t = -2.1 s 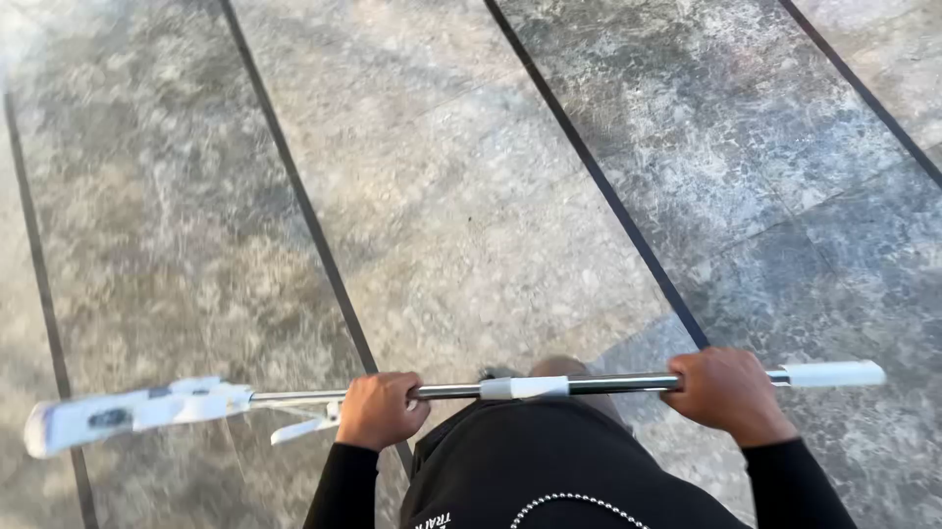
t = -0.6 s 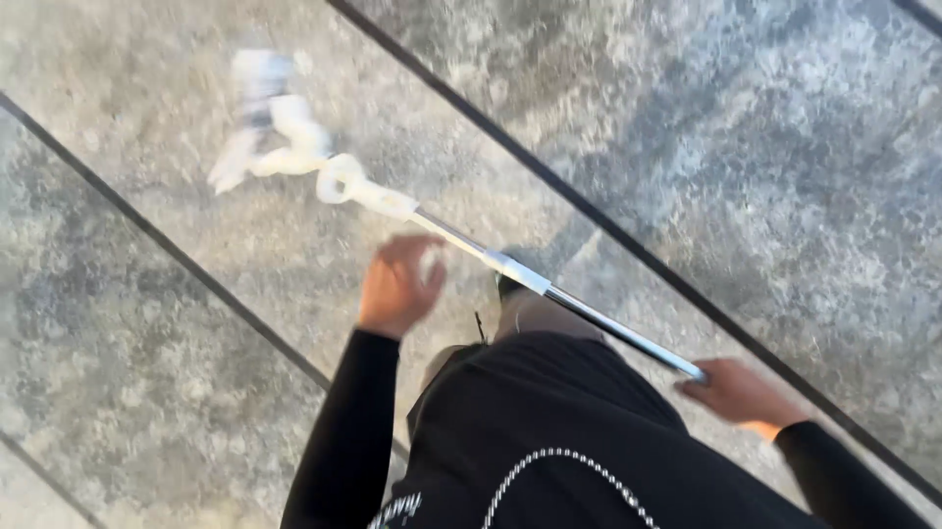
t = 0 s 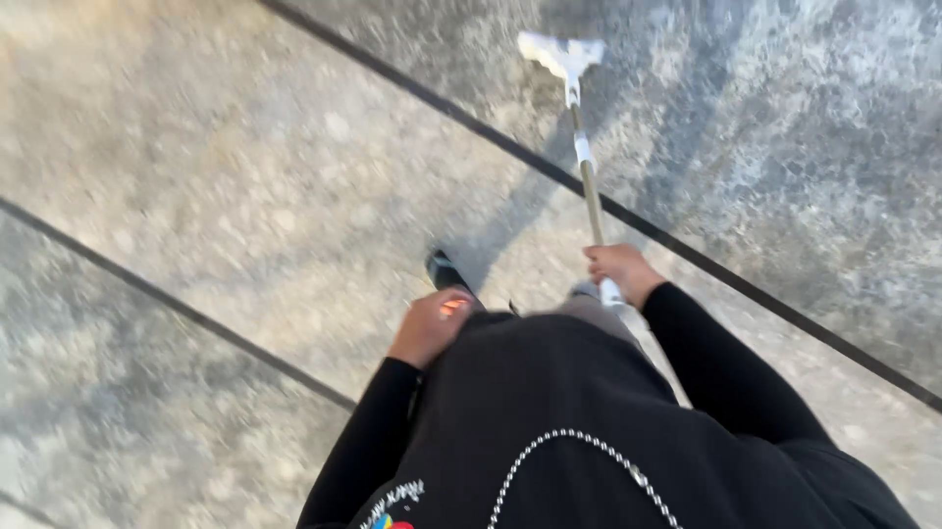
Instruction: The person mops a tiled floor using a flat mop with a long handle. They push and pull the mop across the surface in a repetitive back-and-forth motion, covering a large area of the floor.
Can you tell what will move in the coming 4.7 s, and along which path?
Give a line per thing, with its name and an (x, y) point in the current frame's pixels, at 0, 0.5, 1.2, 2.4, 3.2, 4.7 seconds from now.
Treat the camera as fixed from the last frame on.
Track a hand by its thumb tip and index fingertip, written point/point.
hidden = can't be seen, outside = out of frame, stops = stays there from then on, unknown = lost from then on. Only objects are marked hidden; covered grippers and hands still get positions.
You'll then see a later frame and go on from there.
white flat mop with long metal handle: (583, 150) (441, 151) outside (410, 145) (480, 25) (341, 105)
left hand: (469, 304)/(468, 300) (384, 285)/(398, 274) (545, 46)/(544, 32) (333, 266)/(350, 246) (432, 132)/(435, 148) (272, 217)/(287, 222)
right hand: (587, 248)/(587, 257) (384, 260)/(387, 281) (536, 62)/(543, 69) (347, 243)/(340, 224) (431, 131)/(428, 121) (283, 215)/(289, 207)

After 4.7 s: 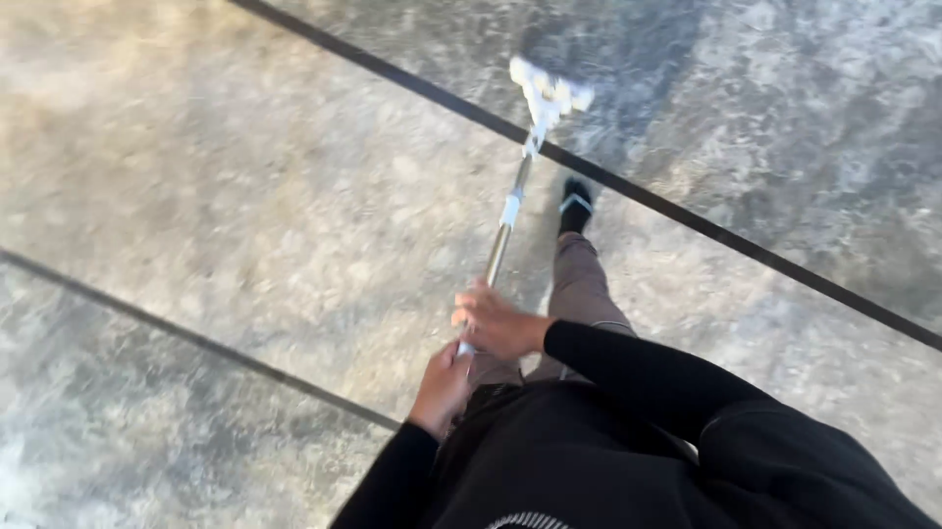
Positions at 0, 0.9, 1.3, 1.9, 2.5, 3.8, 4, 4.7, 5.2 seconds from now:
white flat mop with long metal handle: (511, 210) outside outside outside (336, 241) outside outside (227, 214) outside
left hand: (466, 355)/(472, 350) (552, 90)/(558, 79) outside (477, 132)/(474, 122) (276, 409)/(291, 386) outside (392, 13)/(406, 28) (153, 376)/(177, 368) (261, 99)/(266, 92)
right hand: (463, 340)/(458, 323) (549, 65)/(540, 46) outside (476, 120)/(471, 117) (264, 385)/(274, 377) outside outside (116, 354)/(153, 350) (260, 77)/(277, 87)

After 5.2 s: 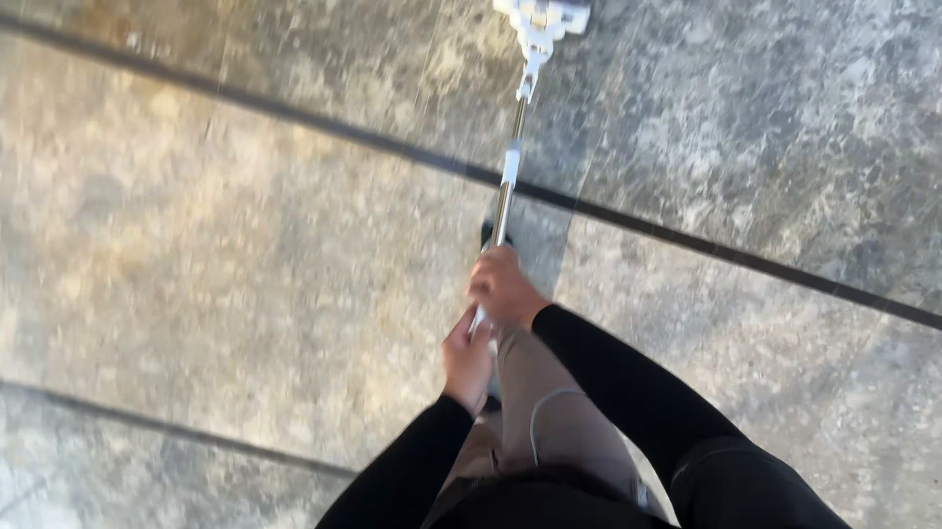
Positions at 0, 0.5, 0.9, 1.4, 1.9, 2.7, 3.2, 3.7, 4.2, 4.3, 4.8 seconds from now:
white flat mop with long metal handle: (511, 166) outside outside (330, 298) (320, 271) outside outside (173, 273) (171, 101) (195, 11) outside
left hand: (486, 323)/(475, 304) outside (496, 112)/(499, 98) (278, 464)/(295, 439) (273, 440)/(285, 428) outside (306, 113)/(321, 130) (90, 465)/(114, 476) (119, 272)/(144, 286) (157, 189)/(182, 191) outside
right hand: (472, 294)/(487, 299) (601, 68)/(593, 57) (505, 77)/(491, 66) (269, 444)/(282, 431) (255, 428)/(273, 422) outside (284, 91)/(280, 68) (134, 461)/(89, 462) (104, 256)/(125, 257) (146, 165)/(160, 164) outside

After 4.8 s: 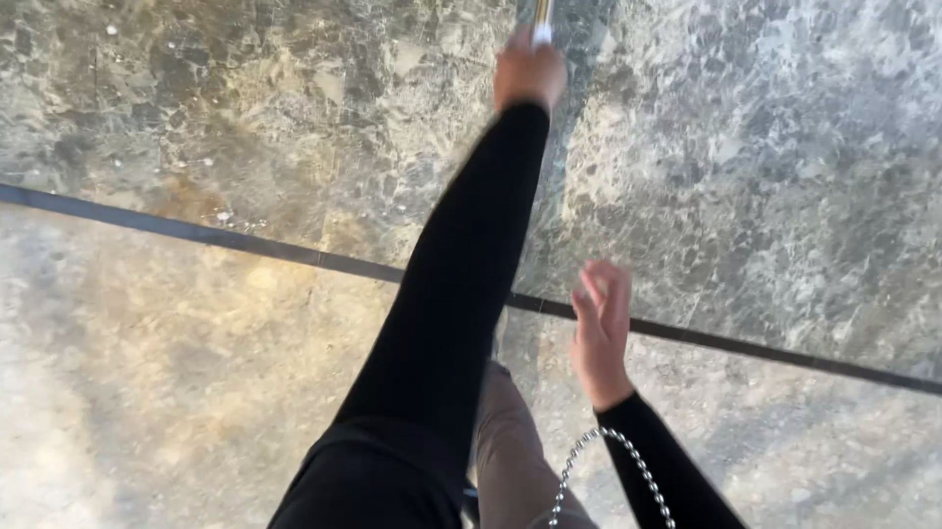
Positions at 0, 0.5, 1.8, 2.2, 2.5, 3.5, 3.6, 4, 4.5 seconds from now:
white flat mop with long metal handle: (543, 9) (482, 147) (269, 329) outside outside outside outside (28, 437) outside
left hand: (541, 48)/(527, 21) (446, 336)/(442, 309) (241, 526)/(241, 485) (338, 135)/(355, 133) (335, 42)/(336, 22) outside outside outside (144, 85)/(147, 48)
right hand: (586, 293)/(577, 276) (457, 329)/(446, 298) (221, 479)/(236, 466) (355, 226)/(351, 204) (358, 236)/(361, 218) outside outside outside (61, 114)/(94, 87)

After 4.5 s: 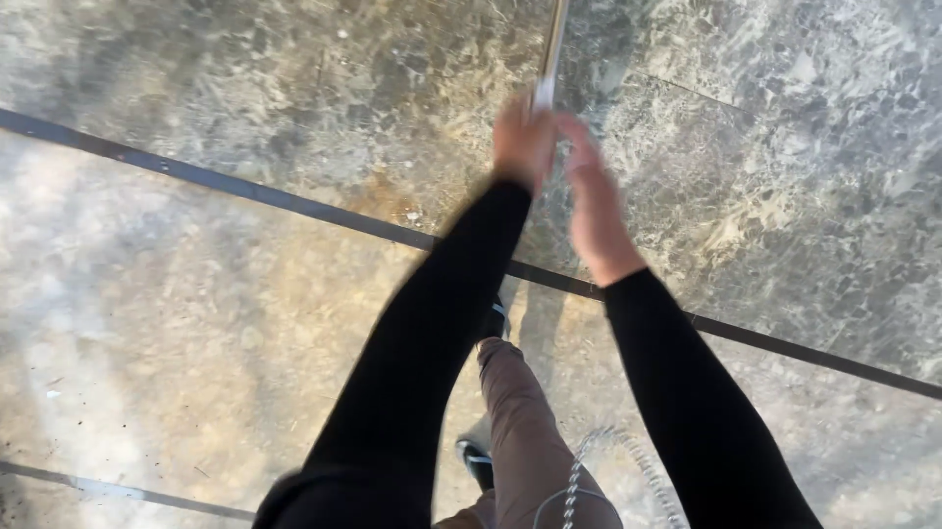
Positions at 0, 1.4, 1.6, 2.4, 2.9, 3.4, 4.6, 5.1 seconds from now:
white flat mop with long metal handle: (559, 18) outside outside outside (253, 133) (105, 502) outside (116, 273)
left hand: (547, 119)/(540, 84) outside outside outside (236, 333)/(248, 314) outside (190, 14)/outside outside/(11, 467)
right hand: (578, 157)/(561, 127) outside outside (370, 238)/(370, 220) (189, 320)/(198, 291) outside (210, 268)/(218, 257) outside

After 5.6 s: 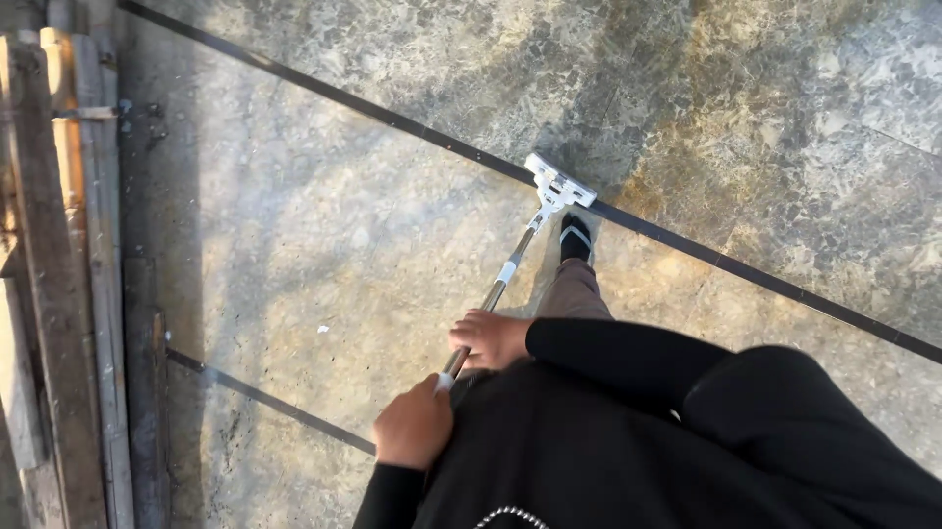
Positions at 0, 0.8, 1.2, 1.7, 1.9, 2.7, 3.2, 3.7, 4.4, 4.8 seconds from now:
white flat mop with long metal handle: (508, 272) (512, 255) (468, 276) (475, 295) (498, 263) outside (613, 20) (441, 225) (475, 101) outside
left hand: (443, 388)/(437, 385) (403, 401)/(410, 446) (415, 400)/(416, 431) (380, 434)/(386, 423) (432, 396)/(429, 384) outside (551, 137)/(548, 130) (383, 348)/(385, 334) (436, 228)/(434, 206) outside
right hand: (464, 365)/(462, 351) (459, 352)/(463, 340) (439, 359)/(441, 344) (437, 373)/(433, 364) (471, 336)/(462, 334) (718, 98)/(716, 90) (623, 159)/(620, 141) (410, 357)/(389, 349) (424, 220)/(430, 219) (568, 31)/(568, 26)

